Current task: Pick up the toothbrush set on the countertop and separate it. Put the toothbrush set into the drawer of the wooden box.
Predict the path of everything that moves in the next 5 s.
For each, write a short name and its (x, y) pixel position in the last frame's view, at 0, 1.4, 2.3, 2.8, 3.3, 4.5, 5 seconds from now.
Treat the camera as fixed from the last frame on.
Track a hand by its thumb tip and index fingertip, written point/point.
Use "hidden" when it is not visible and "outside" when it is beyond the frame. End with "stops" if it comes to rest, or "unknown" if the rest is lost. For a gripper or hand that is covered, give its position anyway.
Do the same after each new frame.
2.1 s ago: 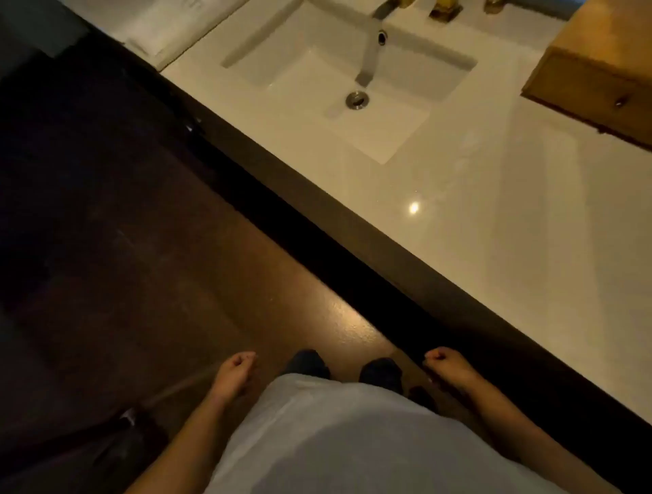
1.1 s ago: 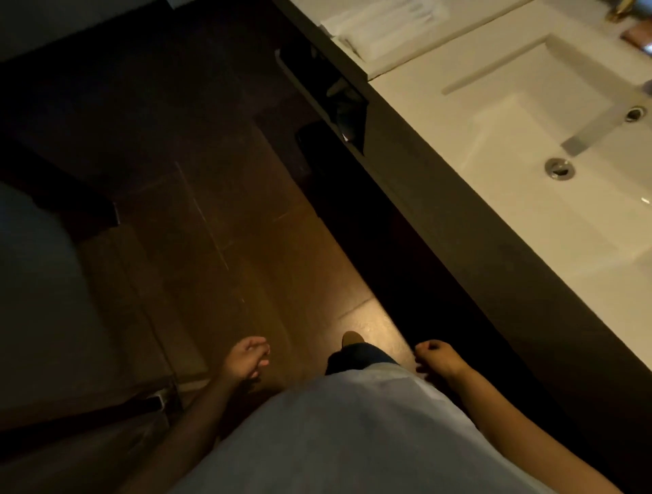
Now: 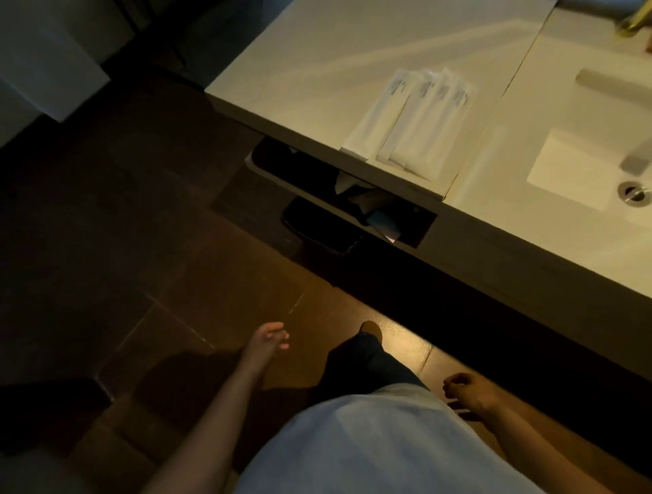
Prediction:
white toothbrush packet: (379, 114) (379, 114) (409, 101) (406, 112) (406, 134) (416, 202) (396, 335)
white toothbrush packet: (405, 117) (405, 117) (422, 107) (417, 123) (426, 131) hidden hidden
white toothbrush packet: (424, 123) (424, 123) (420, 119) hidden hidden (485, 239) hidden
white toothbrush packet: (442, 129) (442, 129) (425, 128) (419, 126) (456, 138) (497, 253) outside
left hand: (284, 333)/(283, 326) (361, 103)/(366, 88) (413, 128)/(404, 105) (394, 123)/(395, 126) (396, 134)/(406, 133) (413, 200)/(421, 199) (395, 326)/(404, 326)
right hand: (447, 387)/(445, 384) (419, 138)/(444, 119) (421, 130)/(430, 128) (425, 136)/(429, 129) (455, 129)/(455, 129) (485, 251)/(486, 253) outside

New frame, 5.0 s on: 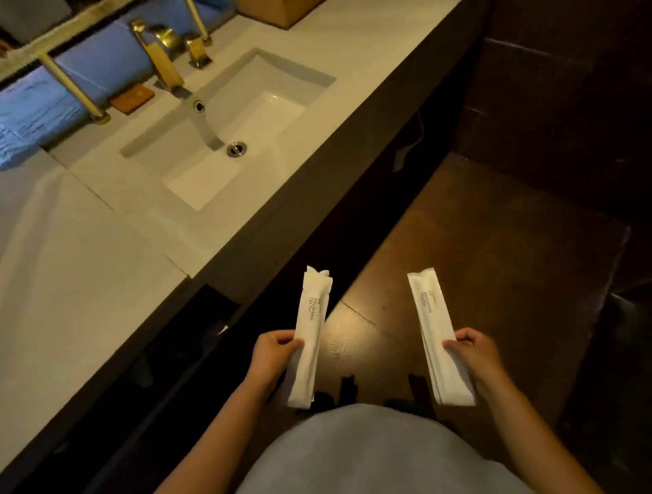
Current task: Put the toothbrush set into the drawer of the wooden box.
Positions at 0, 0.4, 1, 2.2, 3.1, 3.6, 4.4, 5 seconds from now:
white toothbrush packet: (309, 339) (357, 320) (437, 206) (442, 155) outside outside outside outside
white toothbrush packet: (441, 336) (523, 326) (585, 239) (515, 95) outside outside outside outside
left hand: (300, 339)/(302, 331) (357, 321)/(354, 317) (440, 199)/(442, 203) (449, 147)/(444, 148) outside outside outside outside
right hand: (440, 344)/(445, 345) (526, 330)/(534, 330) (592, 239)/(606, 232) (524, 86)/(529, 78) outside outside outside outside

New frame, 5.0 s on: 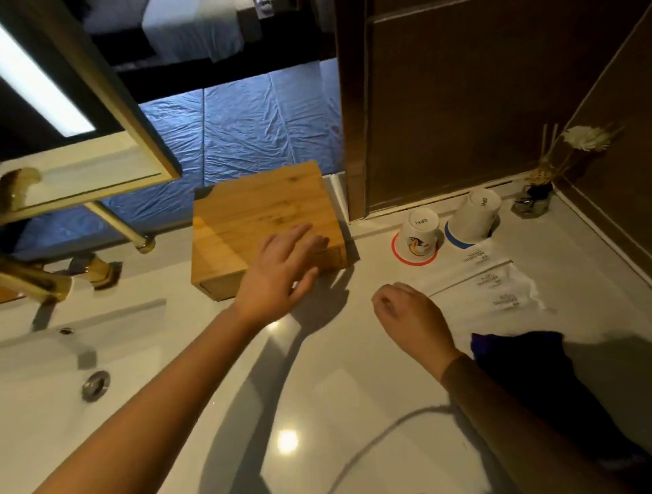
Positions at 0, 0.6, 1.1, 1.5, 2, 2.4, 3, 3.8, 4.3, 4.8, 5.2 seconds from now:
white toothbrush packet: (453, 270) (453, 270) (453, 270) (453, 270) (453, 270) (453, 270) (453, 270) (448, 274) (311, 295) (287, 296) (285, 291)
wooden box drawer: (280, 275) (283, 272) (282, 299) (282, 299) (284, 307) (286, 323) stops
left hand: (317, 266)/(317, 236) (252, 249)/(253, 220) stops
right hand: (374, 306)/(374, 304) (272, 276)/(269, 287) (281, 327)/(272, 339) (282, 323)/(274, 337) (286, 341)/(279, 355) (292, 374)/(282, 391) (342, 369)/(337, 379) (436, 284)/(429, 273) (299, 319)/(286, 305) (275, 316)/(262, 296) (259, 331)/(257, 295)

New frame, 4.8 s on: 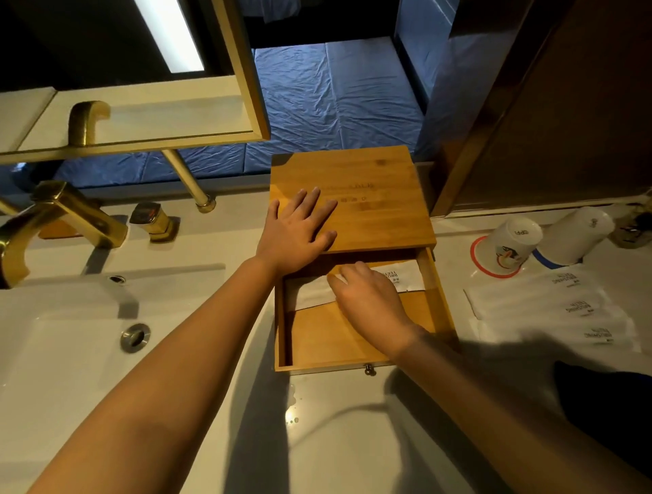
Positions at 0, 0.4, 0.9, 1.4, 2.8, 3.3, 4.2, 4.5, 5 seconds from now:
white toothbrush packet: (354, 284) (354, 279) (351, 263) stops
white toothbrush packet: (558, 337) (558, 337) (558, 337) (558, 337) (359, 294) (356, 289) (356, 283) stops
right hand: (345, 304)/(334, 281) (329, 317)/(328, 279) (332, 295)/(329, 261) (500, 334)/(502, 319) (348, 315)/(340, 304) (341, 323)/(338, 289) (348, 319)/(345, 286) (383, 309)/(372, 280) (533, 302)/(518, 276)

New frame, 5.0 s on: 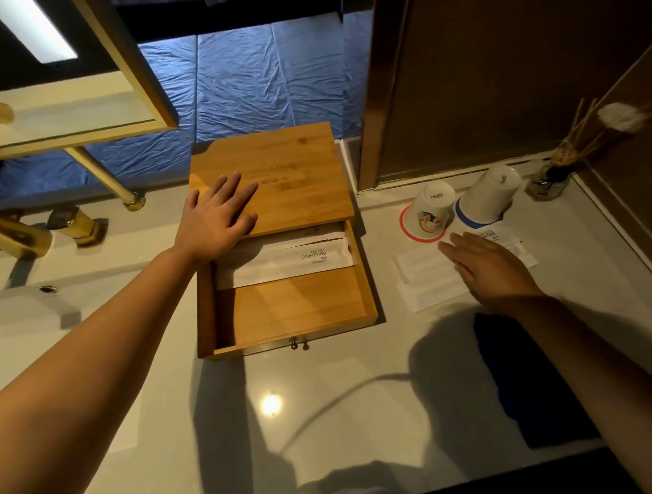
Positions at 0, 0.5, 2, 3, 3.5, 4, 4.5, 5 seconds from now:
white toothbrush packet: (453, 253) (454, 250) (286, 288) stops
white toothbrush packet: (467, 278) (467, 278) (467, 278) (467, 278) (413, 246) (294, 306) (290, 319) (292, 320)
right hand: (454, 261)/(441, 239) (447, 259)/(442, 248) (278, 317)/(284, 288) (461, 284)/(448, 268) (419, 250)/(416, 237) (278, 306)/(268, 303) (254, 325)/(272, 327) (224, 319)/(225, 289)

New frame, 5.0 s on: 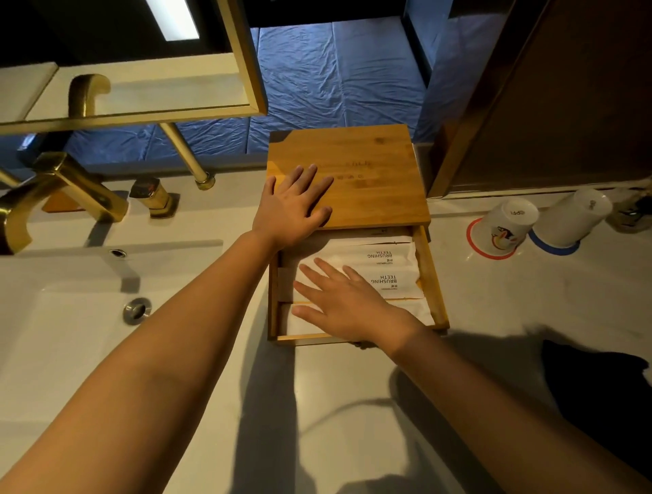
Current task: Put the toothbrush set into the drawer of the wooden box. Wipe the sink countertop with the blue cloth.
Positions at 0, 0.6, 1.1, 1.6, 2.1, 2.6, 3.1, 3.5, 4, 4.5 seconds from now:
wooden box drawer: (356, 285) (356, 285) (355, 285) (355, 279) (352, 267) (349, 236) stops
blue cloth: (601, 400) (601, 400) (601, 400) (601, 400) (601, 400) (601, 400) (601, 400) (601, 400) (606, 411) (571, 415)
left hand: (327, 204)/(329, 175) (327, 203)/(329, 174) (327, 203)/(329, 173) (327, 203)/(329, 173) (327, 204)/(329, 174) (326, 205)/(328, 175) (333, 209)/(329, 177) (455, 377)/(437, 332) (499, 422)/(473, 366) (502, 424)/(476, 366)
right hand: (293, 306)/(291, 277) (374, 333)/(381, 364) (354, 339)/(339, 348) (354, 328)/(343, 340) (351, 300)/(341, 309) (346, 238)/(334, 248) (379, 269)/(371, 275) (551, 369)/(540, 339) (600, 436)/(581, 383) (574, 416)/(558, 393)

